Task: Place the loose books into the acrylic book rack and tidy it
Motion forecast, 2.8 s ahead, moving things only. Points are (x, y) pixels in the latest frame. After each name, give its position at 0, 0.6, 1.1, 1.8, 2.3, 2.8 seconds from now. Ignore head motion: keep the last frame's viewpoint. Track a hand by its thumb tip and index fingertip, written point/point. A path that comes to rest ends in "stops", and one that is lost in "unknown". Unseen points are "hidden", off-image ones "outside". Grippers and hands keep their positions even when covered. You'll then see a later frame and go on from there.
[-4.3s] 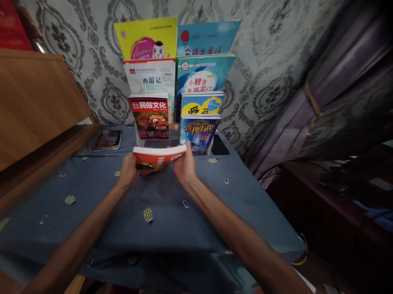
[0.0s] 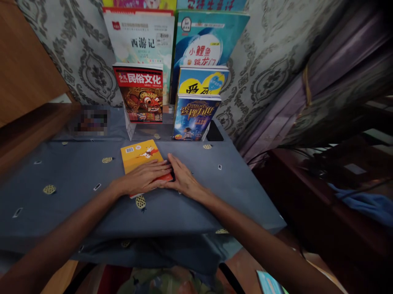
left hand: (165, 183)/(173, 171) (165, 190)/(176, 178) (161, 193)/(170, 183) (126, 212)/(137, 196) (128, 199)/(138, 190) (138, 207)/(142, 179)
right hand: (158, 186)/(166, 151) (161, 195)/(160, 163) (164, 204)/(161, 171) (147, 224)/(142, 189) (150, 181)/(147, 165) (143, 152)/(143, 143)

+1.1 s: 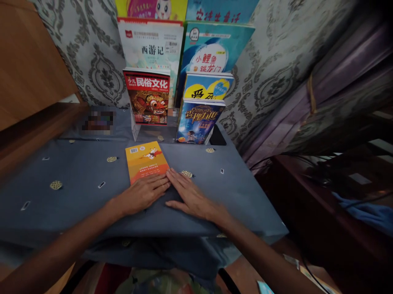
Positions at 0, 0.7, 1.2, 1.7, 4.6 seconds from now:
orange and yellow paperback book: (149, 167) (148, 166) (147, 167) (149, 169) (148, 147)
left hand: (163, 194)/(172, 185) (129, 210)/(140, 195) (131, 198)/(141, 190) (141, 206)/(146, 179) (122, 123)/(131, 143)
right hand: (166, 205)/(164, 172) (149, 223)/(146, 189) (153, 181)/(151, 165) (147, 153)/(147, 144) (160, 160)/(158, 151)

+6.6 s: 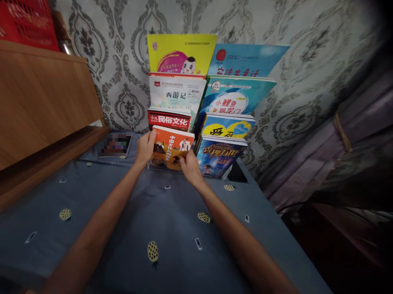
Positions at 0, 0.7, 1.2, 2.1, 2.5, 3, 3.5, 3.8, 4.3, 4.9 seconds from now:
left hand: (155, 130)/(158, 140) (152, 134)/(152, 135) (152, 133)/(153, 134) (152, 133)/(153, 134) (152, 134)/(153, 132) (152, 134)/(153, 127) (152, 133)/(153, 127) (152, 134)/(152, 128) (152, 135)/(152, 126) (136, 129)/(140, 128)
right hand: (181, 157)/(181, 153) (181, 159)/(181, 156) (180, 160)/(181, 156) (179, 160)/(180, 157) (181, 155)/(184, 140) (180, 154)/(186, 135) (180, 154)/(186, 135) (180, 154)/(186, 136) (180, 155)/(186, 138) (177, 180)/(179, 160)

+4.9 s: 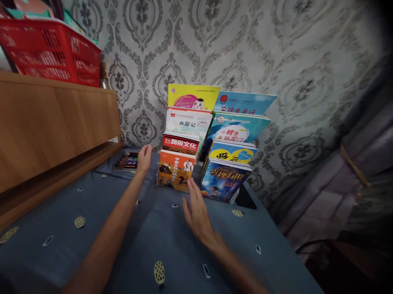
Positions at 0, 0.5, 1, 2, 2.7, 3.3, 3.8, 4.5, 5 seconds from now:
black book with colorful pictures: (128, 160) (128, 160) (129, 162) (137, 176) (136, 178) (133, 192) (131, 205) (157, 225) (185, 233)
left hand: (150, 148)/(153, 147) (139, 170)/(133, 164) (138, 169)/(135, 168) (144, 175)/(140, 180) (144, 172)/(143, 166) (143, 181)/(142, 174) (143, 192)/(143, 182) (171, 208)/(170, 195) (194, 212)/(192, 200)
right hand: (186, 198)/(188, 179) (174, 224)/(167, 208) (173, 224)/(166, 211) (172, 224)/(166, 213) (171, 224)/(165, 216) (171, 224)/(166, 216) (171, 222)/(165, 213) (192, 214)/(188, 206) (200, 213)/(196, 203)

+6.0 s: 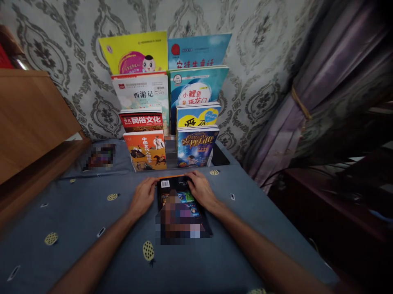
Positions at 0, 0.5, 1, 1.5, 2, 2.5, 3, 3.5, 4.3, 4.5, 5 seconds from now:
black book with colorful pictures: (181, 204) (181, 205) (181, 204) (180, 205) (180, 206) (159, 211) (158, 211) (173, 207) stops
left hand: (153, 184)/(160, 181) (155, 187)/(162, 185) (155, 187)/(162, 184) (156, 187)/(161, 183) (162, 186)/(162, 185) (170, 186)/(167, 183) (174, 194)/(175, 185) (168, 189)/(160, 187) (179, 186)/(185, 179) (182, 189)/(187, 181) (186, 200)/(193, 194)
right hand: (190, 181)/(182, 175) (170, 190)/(161, 180) (170, 190)/(162, 180) (184, 186)/(179, 176) (186, 185)/(181, 176) (190, 186)/(183, 182) (190, 188)/(183, 183) (193, 186)/(185, 181) (194, 184)/(185, 176) (194, 183)/(186, 173) (192, 184)/(184, 176)

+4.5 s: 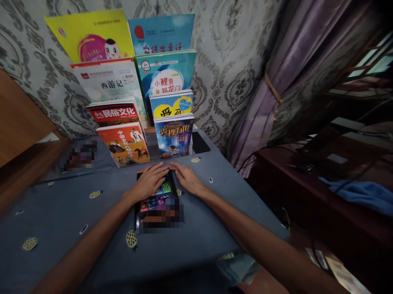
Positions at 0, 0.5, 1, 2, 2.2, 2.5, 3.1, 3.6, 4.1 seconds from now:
left hand: (164, 178)/(170, 171) (167, 188)/(175, 182) (171, 213)/(183, 208) (142, 169)/(152, 167) (141, 168)/(151, 166) (142, 168)/(152, 167) (145, 171)/(153, 168) (147, 173)/(154, 170) (148, 176)/(155, 172)
right hand: (176, 171)/(168, 163) (174, 172)/(166, 166) (174, 174)/(166, 167) (144, 189)/(137, 183) (140, 189)/(134, 183) (139, 195)/(132, 192) (136, 229)/(126, 225) (138, 259)/(127, 233) (163, 252)/(151, 219)

